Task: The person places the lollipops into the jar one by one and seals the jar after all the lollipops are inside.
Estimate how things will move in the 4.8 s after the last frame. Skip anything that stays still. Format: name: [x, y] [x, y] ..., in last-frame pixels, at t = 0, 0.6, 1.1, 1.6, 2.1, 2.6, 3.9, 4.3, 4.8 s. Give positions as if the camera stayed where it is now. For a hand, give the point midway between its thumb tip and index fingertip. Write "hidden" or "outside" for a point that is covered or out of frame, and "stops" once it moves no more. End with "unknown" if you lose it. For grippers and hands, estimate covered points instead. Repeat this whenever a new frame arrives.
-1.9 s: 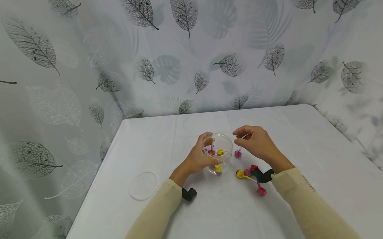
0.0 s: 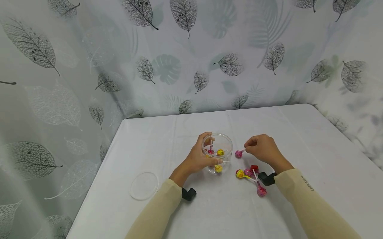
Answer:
pink lollipop: [240, 153] [241, 154] [241, 152] [241, 149] [243, 147] [242, 141] [214, 150] hidden hidden
right hand: [246, 149] [247, 146] [247, 145] [249, 142] [251, 140] [253, 134] [242, 133] [252, 140] [261, 165]

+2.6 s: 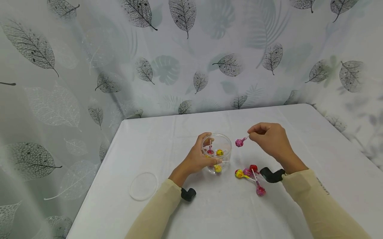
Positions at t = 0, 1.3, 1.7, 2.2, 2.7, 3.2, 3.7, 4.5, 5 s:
pink lollipop: [241, 141] [214, 150] hidden hidden hidden hidden hidden hidden hidden
red lollipop: [254, 169] [254, 169] [254, 169] [254, 169] [254, 169] [255, 167] [255, 159] [255, 154] [254, 150]
right hand: [252, 134] [241, 132] [251, 140] [261, 165] [264, 173] [266, 165] [266, 157] [265, 150] [265, 145]

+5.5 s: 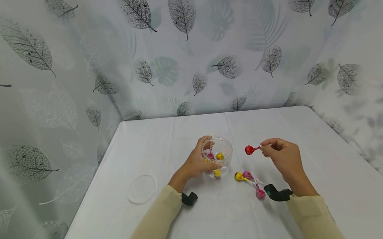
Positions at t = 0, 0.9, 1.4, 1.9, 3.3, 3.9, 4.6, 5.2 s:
red lollipop: [252, 149] [244, 143] [239, 143] [233, 144] [226, 163] stops
right hand: [263, 144] [256, 138] [251, 138] [244, 140] [254, 165] [254, 174] [254, 180] [256, 175]

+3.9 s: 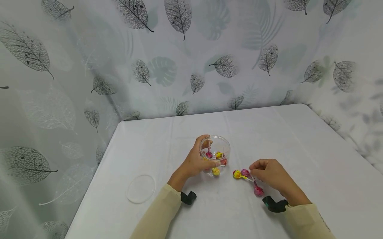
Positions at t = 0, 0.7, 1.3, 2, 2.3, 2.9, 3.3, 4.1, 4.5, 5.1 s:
pink lollipop: [258, 189] [257, 190] [251, 186] [248, 176] [247, 171] [245, 163] [244, 157] [240, 149] [234, 146] [226, 164]
right hand: [252, 172] [252, 178] [254, 173] [253, 163] [254, 158] [255, 151] [255, 147] [252, 141] [248, 137] [240, 138]

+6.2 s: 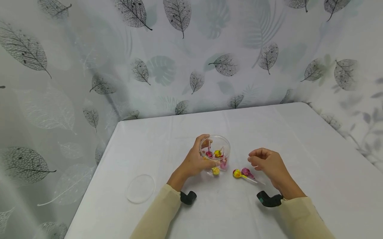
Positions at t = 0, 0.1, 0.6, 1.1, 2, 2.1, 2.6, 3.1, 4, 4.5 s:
pink lollipop: [247, 173] [247, 173] [247, 173] [247, 173] [248, 169] [248, 169] [247, 169] [246, 163] [245, 157] [244, 155]
right hand: [250, 157] [250, 161] [252, 172] [254, 176] [253, 173] [253, 173] [255, 169] [255, 164] [254, 156] [253, 153]

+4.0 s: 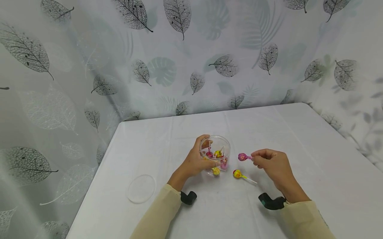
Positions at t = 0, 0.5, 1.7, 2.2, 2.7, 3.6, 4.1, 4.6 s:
pink lollipop: [245, 157] [244, 155] [239, 147] [232, 146] [226, 146] hidden hidden hidden
right hand: [254, 156] [253, 153] [249, 145] [243, 144] [236, 143] [242, 154] [243, 168] [243, 176]

